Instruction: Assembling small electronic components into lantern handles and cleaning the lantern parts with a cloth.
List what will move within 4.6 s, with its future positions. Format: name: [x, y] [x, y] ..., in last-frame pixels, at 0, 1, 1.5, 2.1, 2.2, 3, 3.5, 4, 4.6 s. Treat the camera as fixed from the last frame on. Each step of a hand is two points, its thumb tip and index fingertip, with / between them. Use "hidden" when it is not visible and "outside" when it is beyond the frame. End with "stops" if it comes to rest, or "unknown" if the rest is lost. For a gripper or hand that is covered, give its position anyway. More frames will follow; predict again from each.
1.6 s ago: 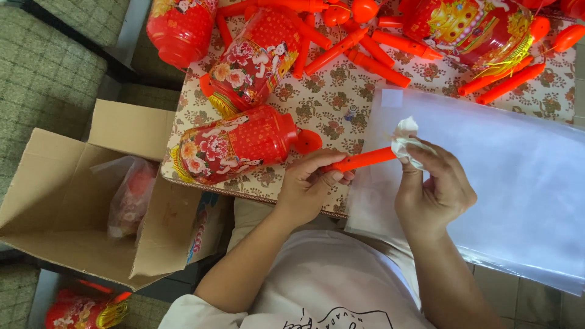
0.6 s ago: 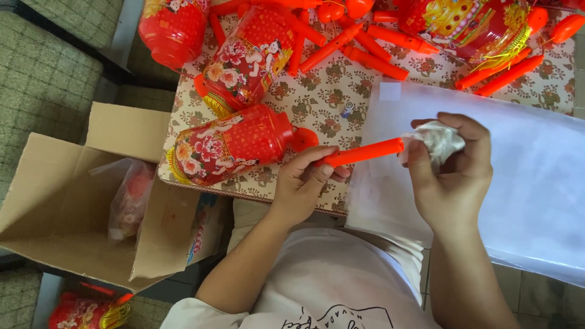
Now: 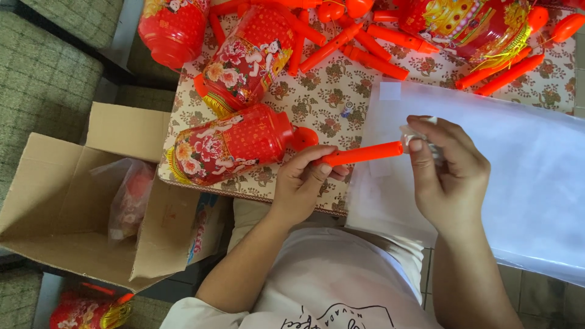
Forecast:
red tubular lantern handle: [361, 154] [360, 159] [360, 156] [360, 156] [360, 156] [365, 148] [359, 142] [363, 144] [366, 148]
crumpled white cloth: [424, 143] [424, 162] [423, 158] [422, 158] [422, 158] [400, 147] [381, 151] [383, 155] [391, 150]
left hand: [327, 167]/[333, 149] [326, 165]/[333, 149] [327, 166]/[330, 150] [325, 166]/[331, 149] [327, 166]/[332, 149] [333, 167]/[338, 151] [330, 162]/[335, 148] [334, 164]/[336, 149] [345, 173]/[341, 156]
right hand: [417, 141]/[413, 126] [407, 151]/[401, 148] [409, 146]/[403, 145] [406, 147]/[401, 143] [407, 147]/[403, 144] [410, 137]/[407, 129] [371, 162]/[380, 130] [386, 148]/[368, 139] [399, 134]/[373, 131]

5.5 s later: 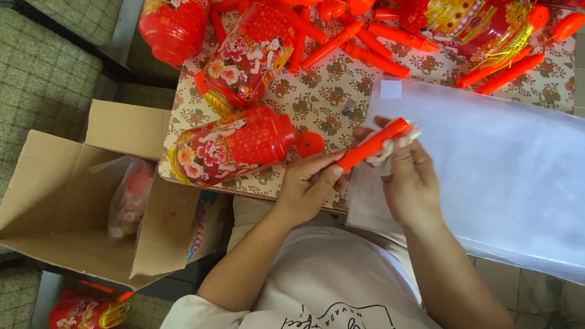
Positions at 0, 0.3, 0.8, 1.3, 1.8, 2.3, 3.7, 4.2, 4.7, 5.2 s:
red tubular lantern handle: [369, 146] [370, 148] [374, 152] [374, 151] [377, 149] [377, 153] [377, 145] [376, 152] [377, 146] [386, 146]
crumpled white cloth: [389, 152] [394, 151] [393, 153] [407, 146] [388, 161] [380, 165] [381, 161] [376, 163] [381, 161] [382, 162]
right hand: [408, 132]/[377, 119] [414, 139]/[404, 126] [376, 144]/[383, 125] [388, 145]/[387, 123] [383, 144]/[375, 134] [366, 151]/[355, 147] [381, 135]/[368, 136] [369, 149]/[360, 152] [386, 138]/[374, 133] [379, 143]/[371, 141]

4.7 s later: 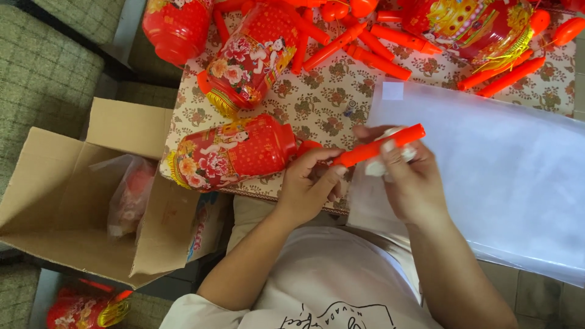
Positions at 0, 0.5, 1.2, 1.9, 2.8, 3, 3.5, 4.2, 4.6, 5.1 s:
red tubular lantern handle: [378, 146] [388, 146] [384, 147] [382, 149] [381, 148] [380, 146] [369, 144] [351, 173] [351, 167] [375, 160]
crumpled white cloth: [383, 161] [383, 162] [386, 162] [388, 161] [384, 160] [384, 160] [403, 157] [354, 160] [358, 163] [390, 165]
left hand: [342, 169]/[343, 154] [344, 172]/[345, 153] [346, 172]/[345, 152] [339, 165]/[346, 154] [335, 168]/[342, 156] [340, 168]/[344, 154] [329, 160]/[334, 149] [340, 170]/[351, 161] [335, 167]/[345, 156] [329, 173]/[339, 160]
right hand: [388, 138]/[376, 133] [381, 143]/[372, 141] [384, 142]/[375, 133] [385, 144]/[378, 138] [385, 144]/[373, 134] [390, 139]/[377, 128] [415, 134]/[396, 126] [348, 178]/[342, 145] [351, 185]/[346, 147] [375, 168]/[366, 145]

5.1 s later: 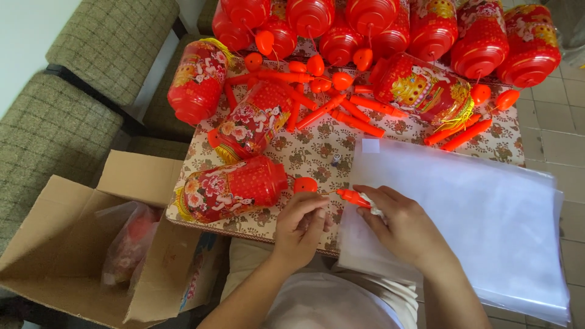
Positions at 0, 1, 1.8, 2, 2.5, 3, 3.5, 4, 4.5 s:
red tubular lantern handle: [357, 199] [378, 213] [360, 201] [383, 202] stops
crumpled white cloth: [372, 205] [399, 218] [378, 198] [336, 198] [313, 193] [326, 190] [324, 202] [342, 204] [379, 204]
red floral lantern with yellow fringe: [233, 189] [233, 189] [233, 189] [233, 189] [233, 189] [233, 189] [233, 189] [254, 189] [286, 193]
left hand: [320, 211]/[328, 200] [317, 208]/[327, 196] [313, 204]/[316, 183] [314, 207]/[317, 180] [313, 206]/[322, 191] [315, 206]/[319, 183] [315, 208]/[322, 187] [314, 220]/[324, 191] [253, 226]/[292, 173]
right hand: [360, 208]/[351, 188] [381, 224]/[373, 200] [383, 206]/[367, 180] [342, 214]/[330, 180] [321, 207]/[316, 195] [326, 196]/[324, 185] [322, 214]/[315, 184] [339, 214]/[330, 188] [381, 218]/[370, 194]

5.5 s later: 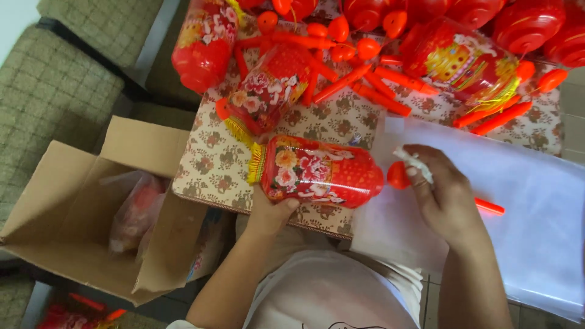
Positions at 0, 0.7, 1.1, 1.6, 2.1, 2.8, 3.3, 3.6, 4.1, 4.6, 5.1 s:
crumpled white cloth: [414, 164] [330, 172] [310, 188] [347, 158] [373, 153] [392, 160] [382, 158] [389, 173] [390, 166] [380, 166] [378, 162]
red floral lantern with yellow fringe: [317, 172] [316, 180] [322, 179] [319, 178] [313, 175] [328, 181] [319, 178] [316, 176] [320, 177] [312, 168] [316, 168]
left hand: [298, 199]/[279, 155] [308, 209]/[278, 153] [313, 216]/[280, 153] [310, 213]/[280, 156] [294, 214]/[286, 167] [287, 221]/[276, 149] [282, 209]/[279, 156] [278, 206]/[280, 157] [279, 207]/[277, 159] [279, 202]/[282, 157] [281, 205]/[291, 155]
right hand: [413, 169]/[406, 150] [342, 191]/[335, 162] [310, 216]/[306, 184] [360, 184]/[348, 160] [384, 179]/[377, 147] [364, 210]/[379, 138] [393, 178]/[386, 150] [391, 185]/[384, 155] [394, 175]/[387, 152] [386, 191]/[377, 176] [374, 183]/[374, 166]

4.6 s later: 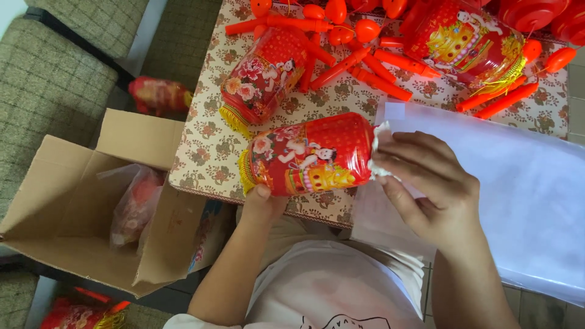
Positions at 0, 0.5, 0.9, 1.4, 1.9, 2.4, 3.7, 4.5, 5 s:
crumpled white cloth: [380, 151] [379, 147] [378, 134] [362, 158] [343, 171] [382, 144] [340, 162] [340, 190] [332, 191]
red floral lantern with yellow fringe: [311, 155] [314, 155] [333, 170] [341, 189] [344, 173] [346, 180] [327, 181] [325, 184] [321, 180]
left hand: [277, 191]/[280, 144] [279, 194]/[289, 142] [255, 175]/[313, 162] [313, 195]/[337, 153] [321, 205]/[323, 130] [323, 212]/[324, 133] [301, 193]/[321, 141] [300, 182]/[325, 151] [298, 173]/[312, 143]
right hand: [387, 176]/[377, 161] [375, 169]/[375, 151] [384, 158]/[379, 139] [381, 191]/[365, 172] [346, 199]/[335, 189] [397, 167]/[384, 150] [355, 193]/[339, 172] [343, 213]/[334, 200] [333, 220]/[324, 198]

